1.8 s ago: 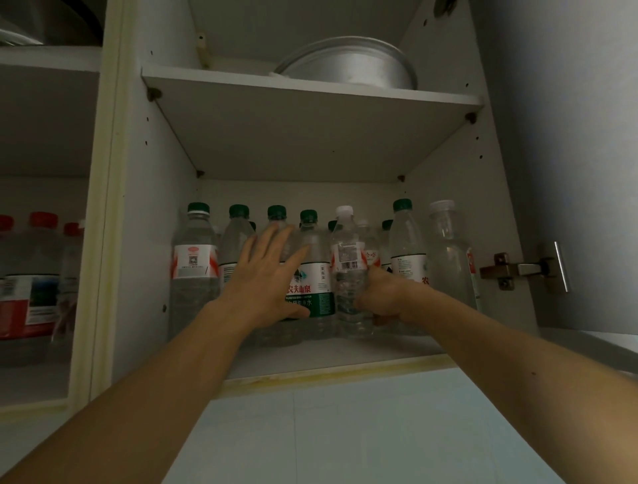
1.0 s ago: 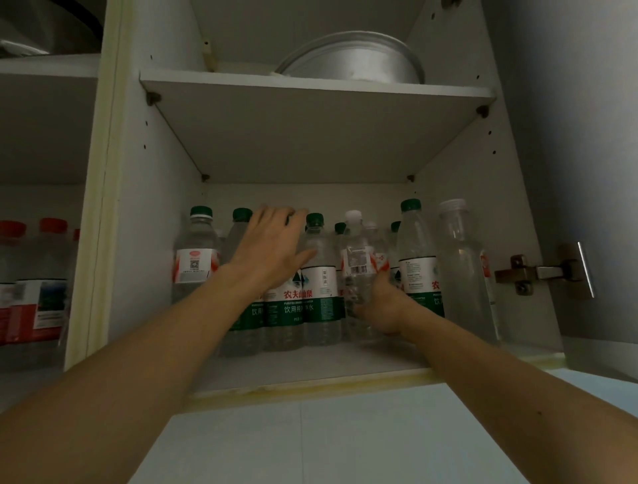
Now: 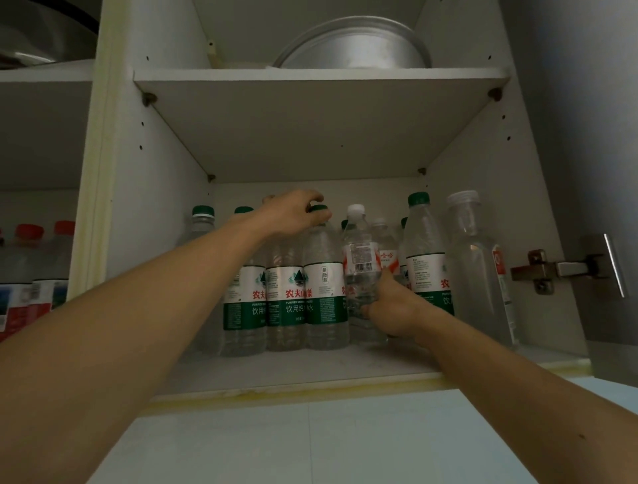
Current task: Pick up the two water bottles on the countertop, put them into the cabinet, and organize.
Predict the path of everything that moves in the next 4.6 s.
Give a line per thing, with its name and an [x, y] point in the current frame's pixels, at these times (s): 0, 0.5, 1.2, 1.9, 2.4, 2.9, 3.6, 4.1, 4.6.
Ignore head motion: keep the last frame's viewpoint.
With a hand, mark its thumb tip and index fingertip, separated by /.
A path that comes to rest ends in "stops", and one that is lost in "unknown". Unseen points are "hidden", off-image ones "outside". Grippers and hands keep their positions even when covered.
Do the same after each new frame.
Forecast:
clear wide-capped bottle: [478, 271] [478, 271] [468, 271] [475, 274] [473, 274] [473, 274] [452, 273] [443, 277] [433, 275]
green-label water bottle: [428, 267] [428, 267] [428, 267] [425, 271] [403, 270] stops
left hand: [330, 210]/[322, 197] [252, 302]/[273, 206] [389, 239]/[381, 184] [435, 207]/[430, 186] [409, 200]/[401, 202] [427, 240]/[414, 190] [412, 315]/[408, 229] [417, 312]/[410, 234] [417, 310]/[415, 240]
right hand: [368, 308]/[382, 265] [367, 304]/[376, 265] [466, 284]/[476, 241] [458, 312]/[485, 243] [461, 312]/[485, 243] [460, 312]/[483, 245] [441, 310]/[460, 266] [431, 306]/[451, 273] [428, 309]/[440, 284]

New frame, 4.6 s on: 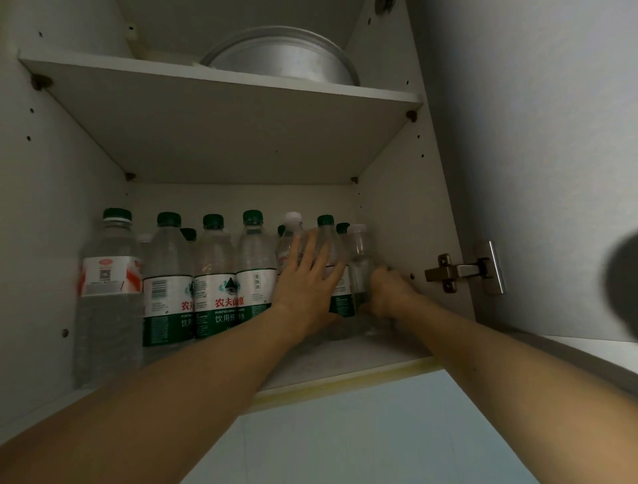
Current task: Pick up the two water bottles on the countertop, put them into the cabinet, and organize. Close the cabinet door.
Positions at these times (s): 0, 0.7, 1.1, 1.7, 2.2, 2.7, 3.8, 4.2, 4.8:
small white-capped water bottle: [293, 269] [301, 280] [302, 281] [298, 275] stops
green-label water bottle: [215, 284] [215, 284] [215, 284] [217, 286] [218, 283] [210, 284] [200, 289] stops
green-capped bottle with red and white label: [111, 295] [111, 295] [111, 295] [116, 285] [130, 288] [125, 290] hidden hidden hidden
grey cabinet door: [548, 170] [548, 170] [548, 170] [548, 170] [548, 170] [548, 170] [548, 170] outside hidden
left hand: [348, 312]/[346, 246] [311, 328]/[311, 250] [307, 330]/[309, 256] [183, 324]/[149, 280] [185, 339]/[165, 314] [179, 329]/[168, 312] unknown
right hand: [358, 310]/[369, 286] [341, 319]/[317, 246] [336, 328]/[315, 247] [228, 328]/[226, 280] [217, 324]/[223, 305] [220, 337]/[213, 312] unknown

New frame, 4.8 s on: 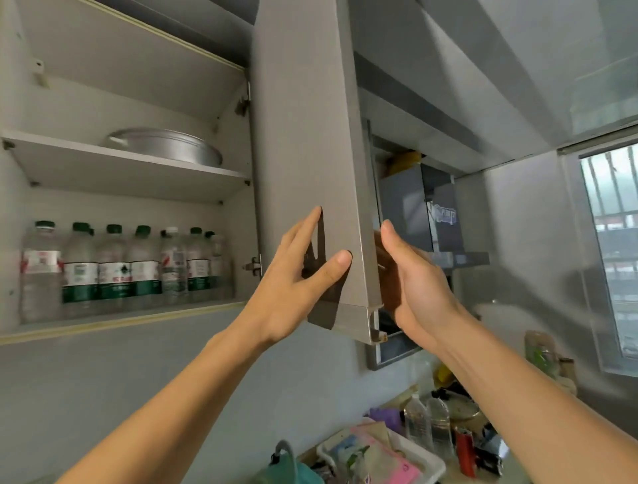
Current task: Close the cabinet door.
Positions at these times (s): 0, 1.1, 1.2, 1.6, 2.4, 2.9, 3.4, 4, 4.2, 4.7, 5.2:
grey cabinet door: [307, 165] [114, 167] [115, 169] [132, 180] [96, 181] stops
left hand: [349, 253]/[319, 201] outside outside outside outside unknown
right hand: [379, 228]/[350, 231] [53, 318]/[79, 263] [44, 318]/[73, 263] [60, 314]/[73, 272] outside unknown

